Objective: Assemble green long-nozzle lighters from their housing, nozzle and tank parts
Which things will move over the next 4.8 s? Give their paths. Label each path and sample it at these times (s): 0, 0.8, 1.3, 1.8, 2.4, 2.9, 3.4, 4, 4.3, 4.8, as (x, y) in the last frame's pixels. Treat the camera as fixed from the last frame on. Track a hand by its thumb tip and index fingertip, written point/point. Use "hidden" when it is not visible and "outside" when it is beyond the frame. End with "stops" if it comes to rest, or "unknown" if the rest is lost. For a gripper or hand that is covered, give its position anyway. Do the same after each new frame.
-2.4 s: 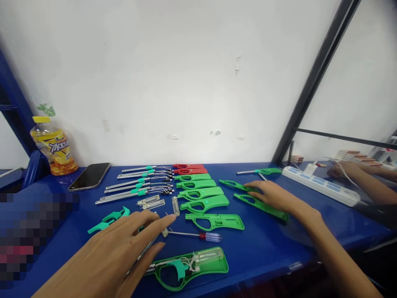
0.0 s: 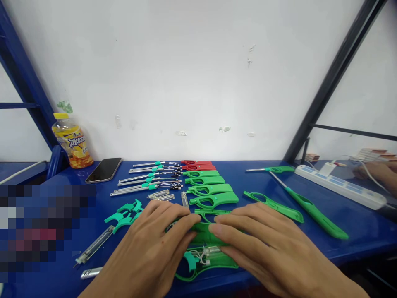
green lighter housing cover: (205, 231) (203, 226) (203, 233) (203, 248) (202, 256) (204, 257) stops
green lighter body with long nozzle and tank: (200, 260) (200, 260) (200, 260) (200, 260) (197, 266) (198, 266) (198, 266) (199, 270) stops
left hand: (192, 223)/(204, 223) (189, 234)/(199, 211) (182, 231)/(203, 222) (169, 255)/(189, 242) (163, 274)/(188, 253) (170, 278)/(189, 256) (174, 271)/(186, 255) (176, 263)/(179, 267) (175, 269)/(184, 260) (174, 276)/(185, 264)
right hand: (228, 243)/(207, 229) (234, 239)/(209, 225) (220, 249)/(207, 222) (218, 259)/(207, 237) (216, 265)/(207, 245) (219, 268)/(210, 249) (217, 266)/(207, 250) (214, 265)/(206, 255) (216, 267)/(206, 248) (216, 269)/(208, 249)

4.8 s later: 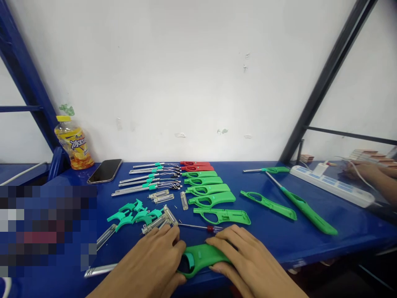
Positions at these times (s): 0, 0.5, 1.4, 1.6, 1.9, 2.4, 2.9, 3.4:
green lighter housing cover: (205, 254) (213, 243) (226, 241) (226, 248) (225, 251) (231, 235) (238, 239) (234, 236)
green lighter body with long nozzle and tank: (200, 262) (207, 248) (222, 246) (223, 250) (224, 252) (224, 236) (230, 241) (226, 238)
left hand: (174, 270)/(185, 260) (171, 244)/(196, 238) (206, 258)/(215, 224) (204, 260)/(213, 228) (206, 262)/(213, 232) (148, 220)/(177, 211) (186, 234)/(196, 219) (191, 230)/(202, 228)
right hand: (214, 264)/(206, 245) (218, 252)/(219, 237) (235, 235)/(222, 228) (224, 259)/(224, 244) (225, 261)/(218, 249) (236, 240)/(234, 233) (239, 249)/(240, 239) (235, 246)/(233, 238)

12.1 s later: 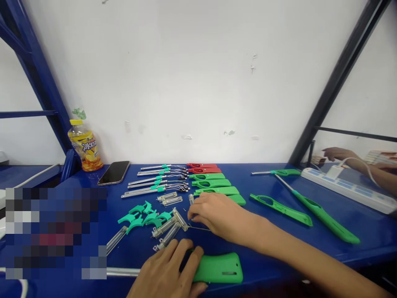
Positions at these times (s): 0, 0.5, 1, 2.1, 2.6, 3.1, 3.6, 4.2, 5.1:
green lighter housing cover: hidden (209, 267) (207, 268) (209, 268) (206, 261) (203, 256) stops
green lighter body with long nozzle and tank: hidden (203, 270) (202, 271) (203, 270) (200, 263) (198, 259) stops
small red-handled screwdriver: (203, 229) (203, 229) (203, 229) (203, 229) (203, 229) (203, 229) (203, 229) (220, 233) (262, 204)
tiny metal screw: hidden hidden hidden (183, 210) (207, 220) (230, 245) (226, 245) stops
right hand: (196, 218)/(192, 223) (193, 220)/(190, 225) (193, 220)/(190, 224) (184, 212)/(185, 205) (208, 217)/(211, 222) (231, 238)/(234, 244) (226, 238)/(230, 245) (225, 232)/(227, 236) (262, 191)/(255, 191)

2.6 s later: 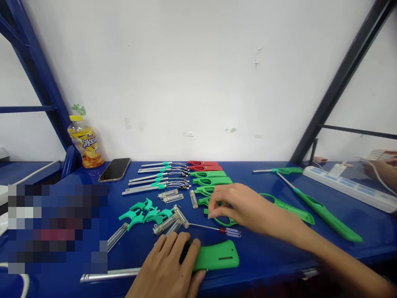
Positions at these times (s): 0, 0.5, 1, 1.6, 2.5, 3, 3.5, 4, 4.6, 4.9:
small red-handled screwdriver: (221, 230) (221, 230) (221, 230) (222, 230) (265, 202) (240, 209) (233, 214) (233, 218) stops
tiny metal screw: (208, 217) (231, 243) stops
right hand: (209, 214)/(213, 219) (232, 235)/(235, 241) (228, 235)/(231, 243) (227, 229)/(228, 233) (266, 189)/(258, 188) (244, 187)/(236, 191) (235, 194)/(228, 199) (233, 206)/(223, 191) (231, 212)/(231, 195) (232, 219)/(230, 205)

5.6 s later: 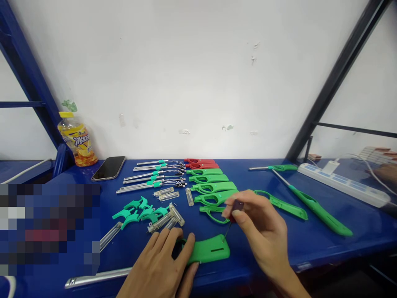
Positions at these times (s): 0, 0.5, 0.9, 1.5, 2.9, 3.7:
right hand: (234, 210)/(233, 203) (235, 214)/(233, 199) (240, 206)/(231, 188) (233, 216)/(232, 199) (236, 213)/(233, 206) (229, 217)/(230, 212)

